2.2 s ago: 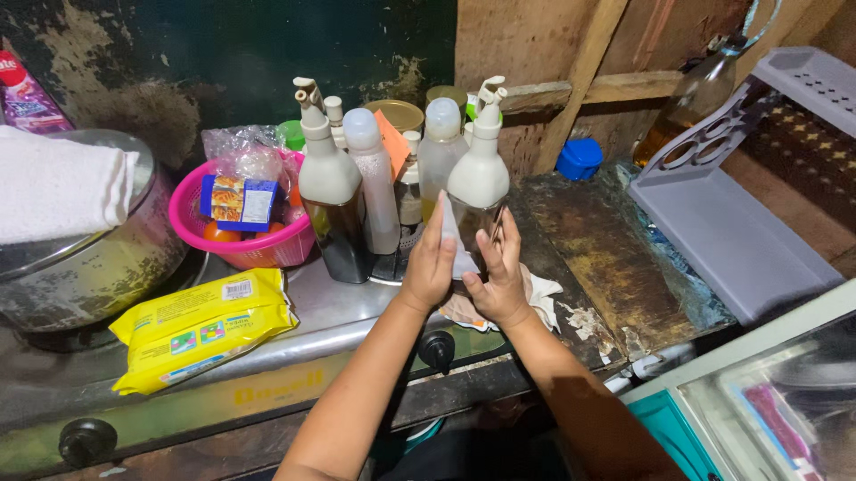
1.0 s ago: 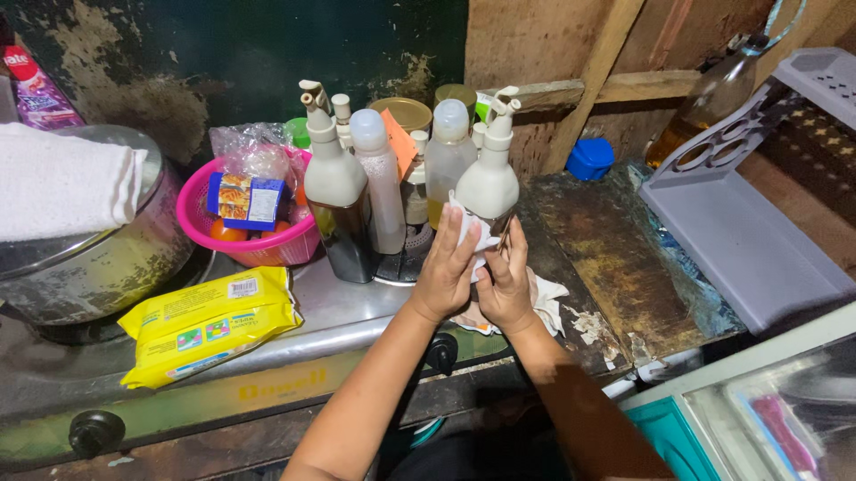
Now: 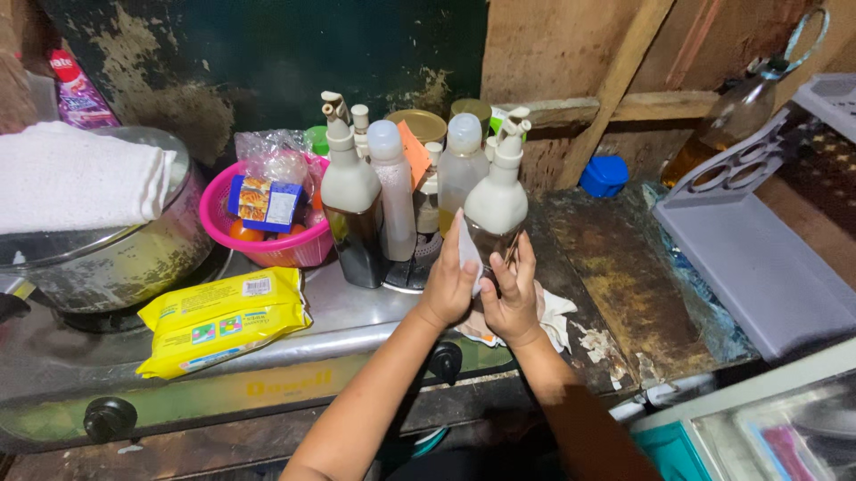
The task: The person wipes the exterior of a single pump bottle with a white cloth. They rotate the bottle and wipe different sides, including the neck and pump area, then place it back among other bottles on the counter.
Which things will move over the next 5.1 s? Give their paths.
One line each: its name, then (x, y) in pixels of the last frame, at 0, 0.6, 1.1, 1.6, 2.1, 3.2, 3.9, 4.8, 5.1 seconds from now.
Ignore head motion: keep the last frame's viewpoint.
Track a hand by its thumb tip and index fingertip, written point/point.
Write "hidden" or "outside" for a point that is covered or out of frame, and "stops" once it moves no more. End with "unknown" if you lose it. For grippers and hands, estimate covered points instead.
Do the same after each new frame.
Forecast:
white wiping cloth: (468, 250) (492, 209) (500, 222) (492, 218) (487, 219) (458, 265) (456, 272) (467, 270) (464, 260)
left hand: (473, 261)/(457, 213) (495, 232)/(486, 185) (504, 258)/(510, 216) (510, 253)/(528, 219) (489, 234)/(477, 191) (445, 238)/(466, 227) (443, 244)/(464, 245) (454, 248)/(463, 224) (473, 260)/(452, 220)
right hand: (483, 278)/(494, 256) (484, 279)/(513, 250) stops

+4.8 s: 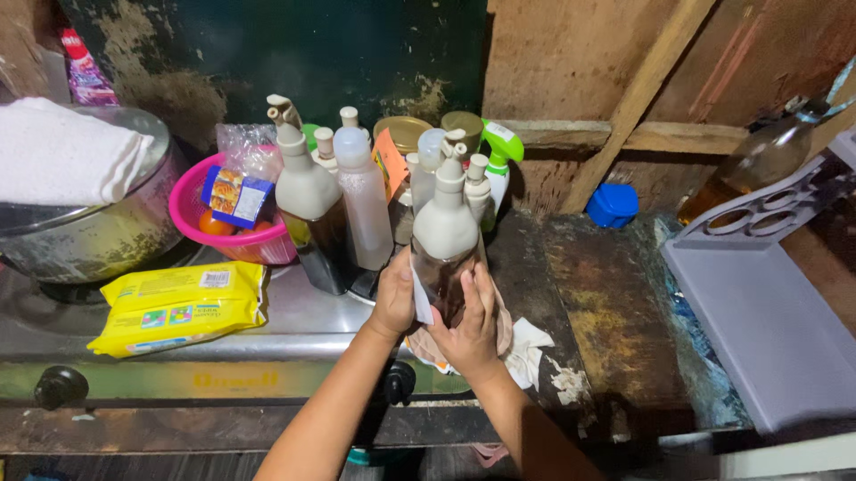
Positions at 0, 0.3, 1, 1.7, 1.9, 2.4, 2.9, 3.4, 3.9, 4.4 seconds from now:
white wiping cloth: (420, 291) (419, 280) (415, 277) (419, 293) (418, 293) (421, 279) (451, 285) (433, 279) (418, 273) (422, 280)
left hand: (406, 268)/(427, 242) (425, 282)/(415, 237) (408, 272)/(426, 240) (409, 274)/(431, 243) (415, 279)/(418, 234) (435, 299)/(406, 247) (459, 311)/(470, 281) (435, 290)/(417, 248) (412, 258)/(440, 248) (424, 285)/(418, 236)
right hand: (430, 308)/(468, 275) (434, 309)/(468, 275) (426, 305)/(485, 247) (425, 273)/(475, 232) (421, 277)/(475, 234) (447, 281)/(477, 236) (478, 289)/(487, 257) (456, 304)/(482, 258) (434, 307)/(480, 259) (437, 310)/(481, 262)

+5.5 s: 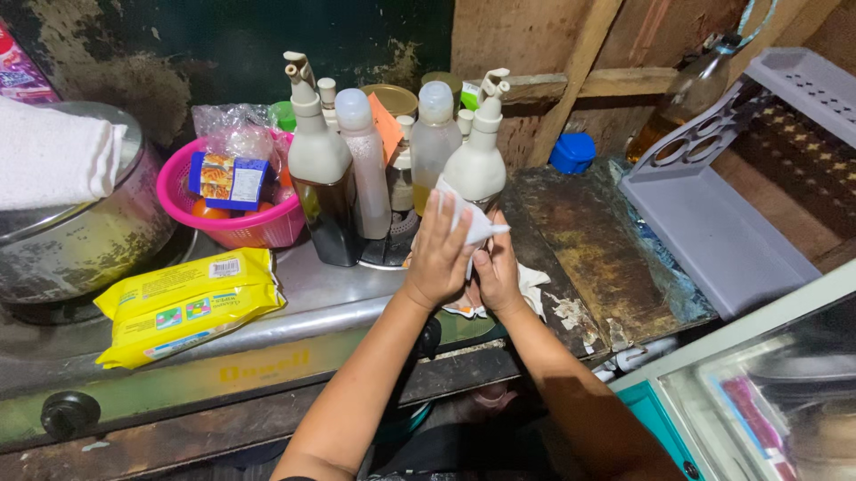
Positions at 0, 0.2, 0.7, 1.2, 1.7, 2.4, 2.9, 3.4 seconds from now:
white wiping cloth: (468, 220) (482, 223) (471, 229) (469, 233) (495, 190) (480, 241) (495, 205) (495, 240)
left hand: (469, 242)/(468, 208) (478, 251)/(493, 222) (455, 231)/(431, 189) (441, 234)/(421, 184) (457, 239)/(433, 186) (467, 234)/(433, 184) stops
right hand: (478, 254)/(489, 205) (488, 253)/(483, 215) (484, 239)/(510, 211) (467, 261)/(487, 231) (485, 218)/(513, 180) (478, 250)/(490, 221) (489, 221)/(491, 188) (493, 247)/(480, 237)

